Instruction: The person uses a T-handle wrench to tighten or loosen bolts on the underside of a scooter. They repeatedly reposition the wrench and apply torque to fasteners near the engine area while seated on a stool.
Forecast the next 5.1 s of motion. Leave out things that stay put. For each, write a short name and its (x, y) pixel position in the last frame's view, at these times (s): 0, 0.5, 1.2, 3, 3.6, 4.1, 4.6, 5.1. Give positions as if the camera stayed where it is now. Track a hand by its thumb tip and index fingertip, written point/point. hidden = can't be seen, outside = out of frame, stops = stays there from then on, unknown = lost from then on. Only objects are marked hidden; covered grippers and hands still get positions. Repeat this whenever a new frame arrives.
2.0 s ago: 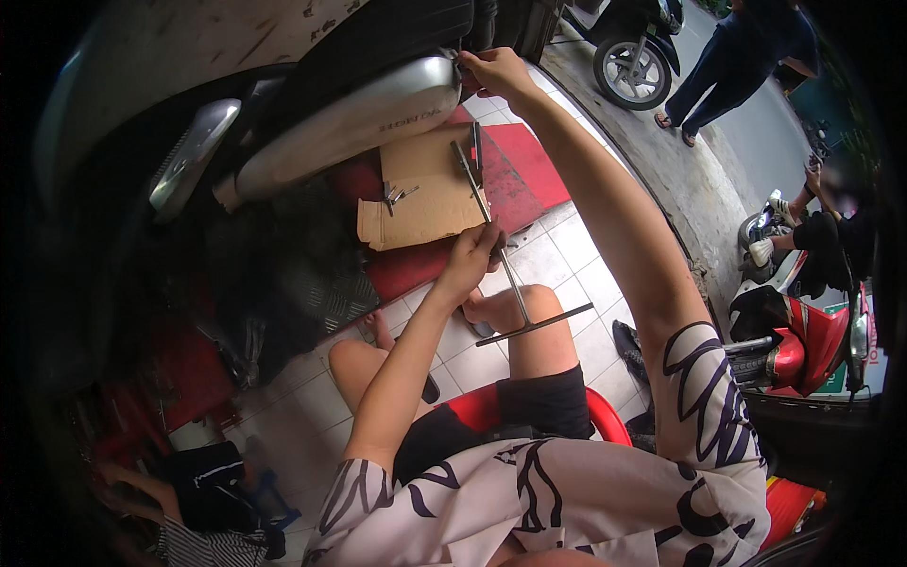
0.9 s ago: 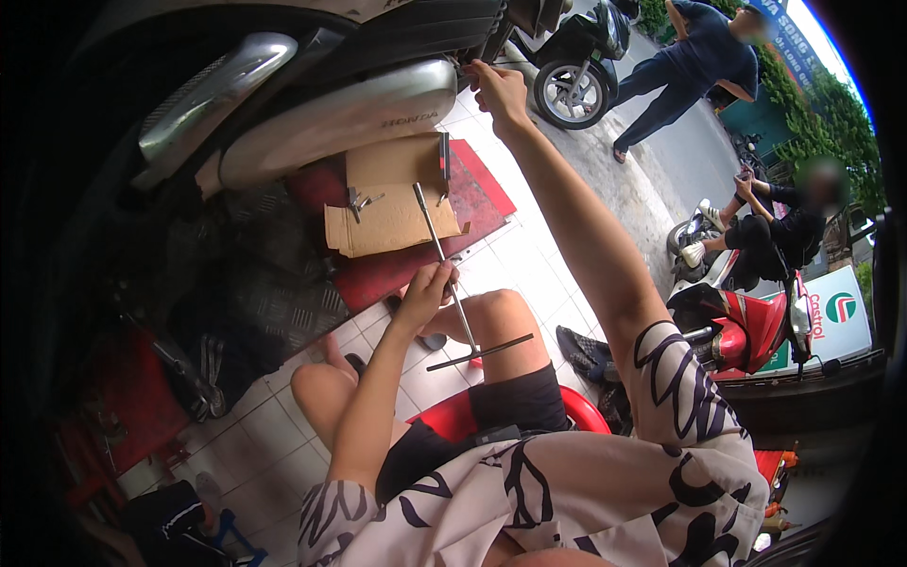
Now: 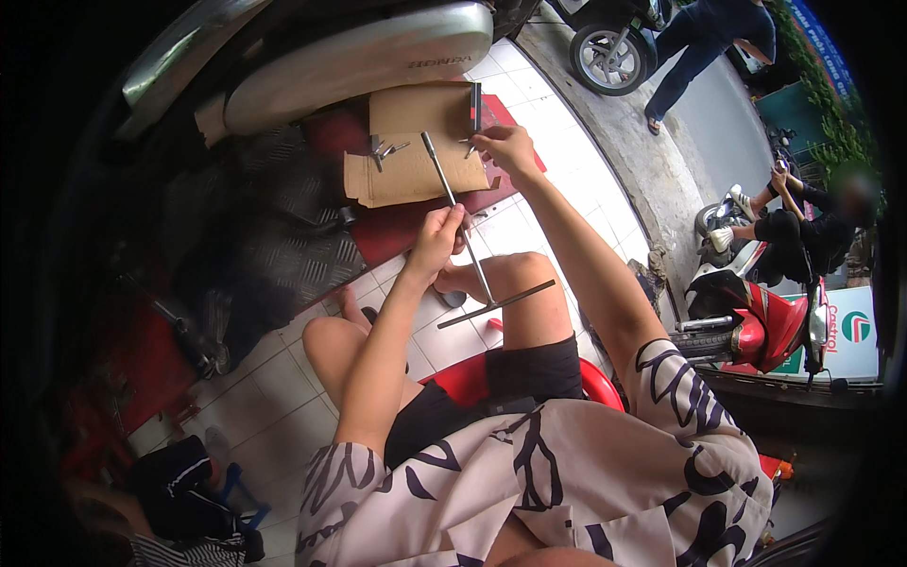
metal T-handle wrench: (463, 234) (467, 228) (456, 144) (492, 133) (446, 111) (480, 113) (484, 129) (466, 128)
small steel bolt: (469, 149) (525, 170) stops
left hand: (463, 208)/(469, 230) (470, 205)/(475, 232) (422, 81)/(439, 108) (475, 121)/(489, 138) (476, 125)/(476, 144) (485, 106)/(497, 117) (467, 120)/(480, 123) (451, 117)/(465, 116)
right hand: (477, 139)/(478, 141) (514, 286)/(502, 267) (545, 215)/(516, 187) (545, 151)/(560, 194) (443, 189)/(467, 206) (485, 319)/(468, 253) (522, 305)/(529, 209) (508, 289)/(514, 186)

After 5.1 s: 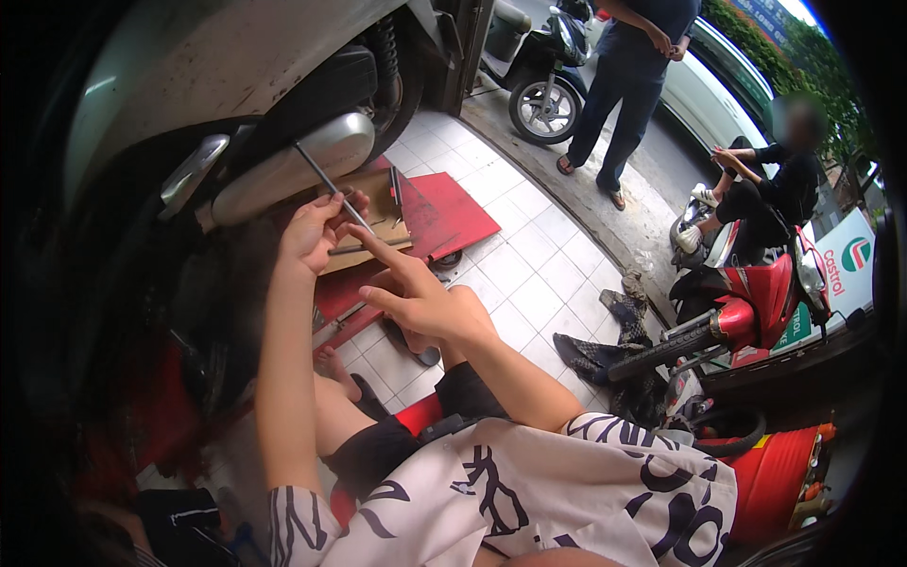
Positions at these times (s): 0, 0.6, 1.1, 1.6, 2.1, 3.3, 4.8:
left hand: (342, 194)/(353, 191) (339, 184)/(353, 182) (317, 172)/(331, 171) (313, 174)/(326, 172) (312, 173)/(323, 171) (336, 189)/(346, 191) (318, 176)/(329, 175)
right hand: (372, 292)/(369, 226) (384, 278)/(385, 222) (360, 302)/(356, 243) (367, 290)/(364, 240) (365, 305)/(363, 254) (403, 237)/(395, 218) (363, 312)/(358, 253)

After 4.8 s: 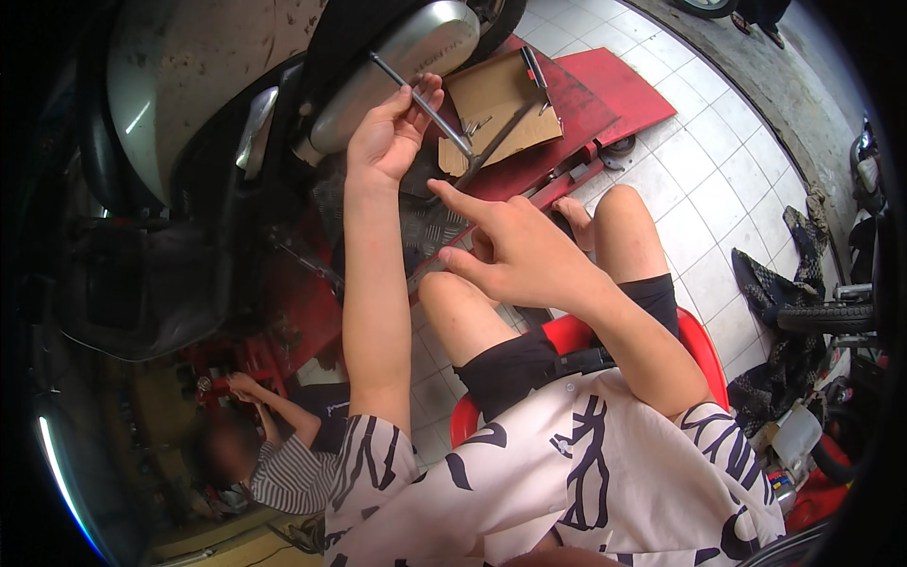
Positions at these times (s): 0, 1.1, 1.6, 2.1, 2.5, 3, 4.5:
metal T-handle wrench: (428, 111) (421, 121) (433, 115) (440, 157) (505, 166) (573, 162) (393, 152)
small steel bolt: hidden hidden hidden hidden hidden (358, 68) (480, 119)
left hand: (405, 86)/(421, 81) (400, 95)/(416, 86) (402, 84)/(414, 76) (432, 113)/(442, 109) (502, 124)/(514, 131) (362, 59)/(353, 72) (383, 140)/(400, 132)
right hand: (462, 239)/(454, 167) (455, 252)/(456, 190) (477, 230)/(472, 180) (519, 224)/(501, 215) (537, 267)/(516, 208) (604, 233)/(575, 200) (425, 194)/(410, 174)

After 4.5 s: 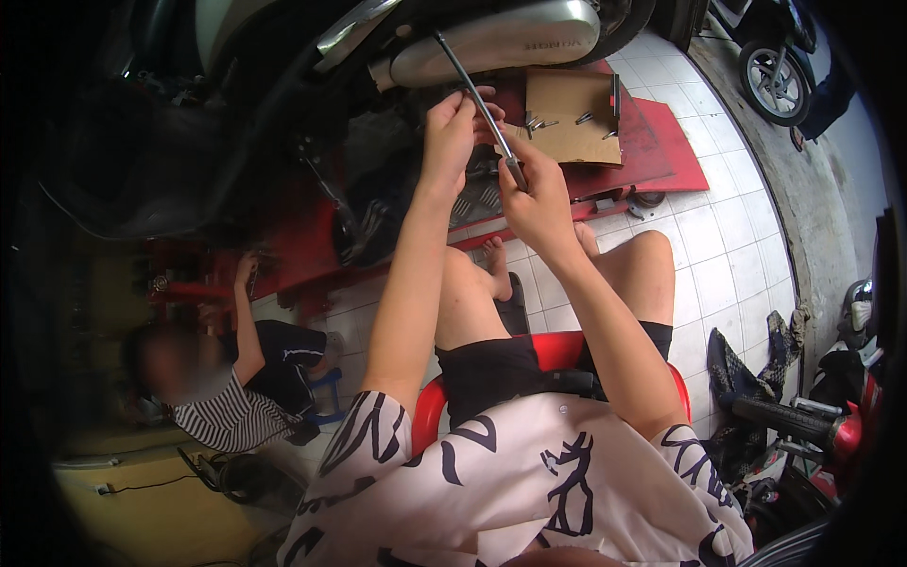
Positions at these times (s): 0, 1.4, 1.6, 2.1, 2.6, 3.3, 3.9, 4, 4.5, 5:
metal T-handle wrench: (482, 111) (419, 113) (423, 110) (430, 103) (423, 102) (434, 111) (416, 95) (432, 88) (413, 110) (422, 119)
left hand: (474, 95)/(492, 95) (362, 162)/(366, 159) (365, 170)/(377, 170) (506, 196)/(467, 139) (490, 188)/(426, 134) (543, 197)/(499, 124) (471, 151)/(496, 192) (470, 158)/(466, 141) (457, 193)/(392, 144) (469, 205)/(406, 165)
right hand: (503, 164)/(493, 139) (453, 133)/(423, 148) (446, 117)/(421, 129) (440, 98)/(434, 113) (440, 81)/(431, 96) (432, 83)/(426, 96) (411, 82)/(412, 99) (430, 77)/(430, 94) (405, 95)/(403, 107) (419, 92)/(416, 106)

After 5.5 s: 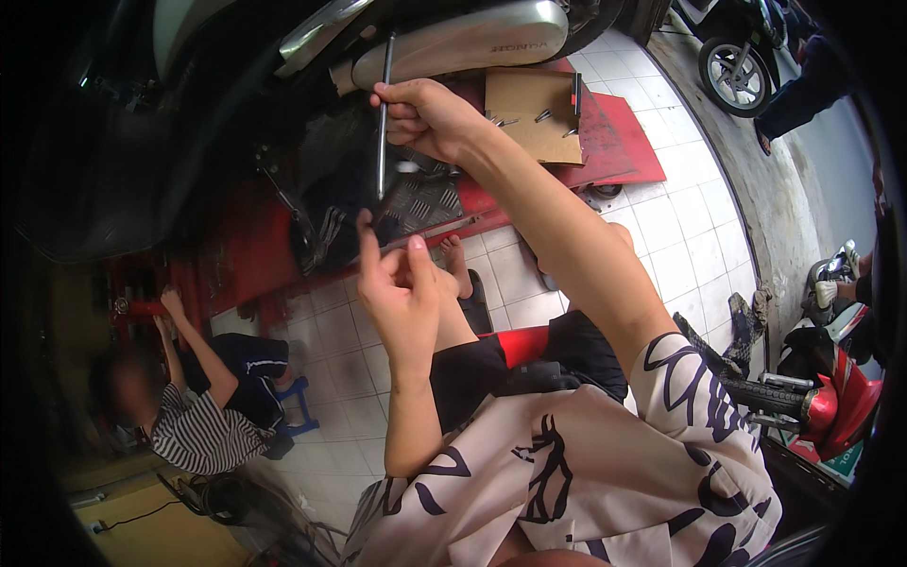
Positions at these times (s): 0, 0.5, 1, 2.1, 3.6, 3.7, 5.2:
metal T-handle wrench: (383, 125) (398, 126) (394, 133) (379, 125) (404, 115) (396, 121) (417, 112)
left hand: (438, 239)/(381, 203) (481, 246)/(441, 196) (418, 229)/(374, 188) (451, 237)/(426, 204) (513, 246)/(468, 189) (524, 247)/(466, 177) (471, 237)/(401, 185)
right hand: (380, 90)/(378, 105) (391, 78)/(388, 93) (390, 80)/(386, 92) (380, 107)/(379, 131) (407, 77)/(398, 95) (410, 83)/(401, 101) (409, 68)/(408, 88)

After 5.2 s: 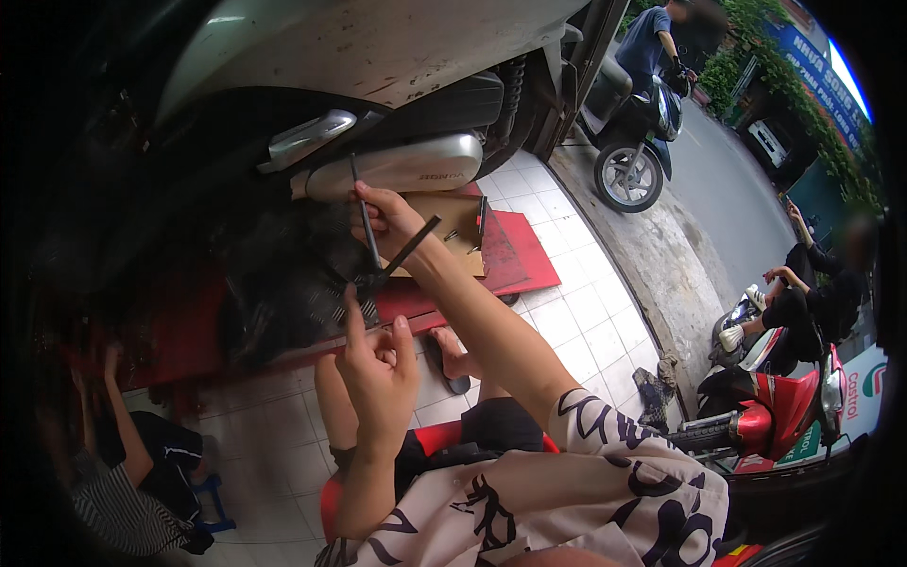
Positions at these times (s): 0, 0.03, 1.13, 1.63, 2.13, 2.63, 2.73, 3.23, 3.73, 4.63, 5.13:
metal T-handle wrench: (366, 220) (365, 219) (521, 323) (515, 315) (514, 314) (522, 317) (524, 317) (511, 313) (492, 454) (475, 475) (471, 474)
small steel bolt: hidden hidden hidden (367, 160) (427, 340) (329, 311) (325, 311) (319, 337) (332, 405) (345, 433) (351, 432)
left hand: (403, 323)/(350, 278) (417, 323)/(369, 275) (357, 154)/(344, 145) (367, 164)/(361, 172) (422, 333)/(419, 344) (333, 312)/(342, 313) (328, 312)/(336, 313) (332, 335)/(331, 342) (349, 405)/(355, 396) (360, 433)/(368, 428) (369, 438)/(372, 434)
right hand: (361, 182)/(357, 198) (361, 182)/(358, 198) (520, 306)/(521, 319) (517, 299)/(519, 313) (513, 296)/(514, 306) (521, 296)/(519, 302) (525, 295)/(522, 300) (502, 291)/(496, 305) (479, 443)/(493, 459) (475, 474)/(491, 487) (477, 473)/(487, 485)

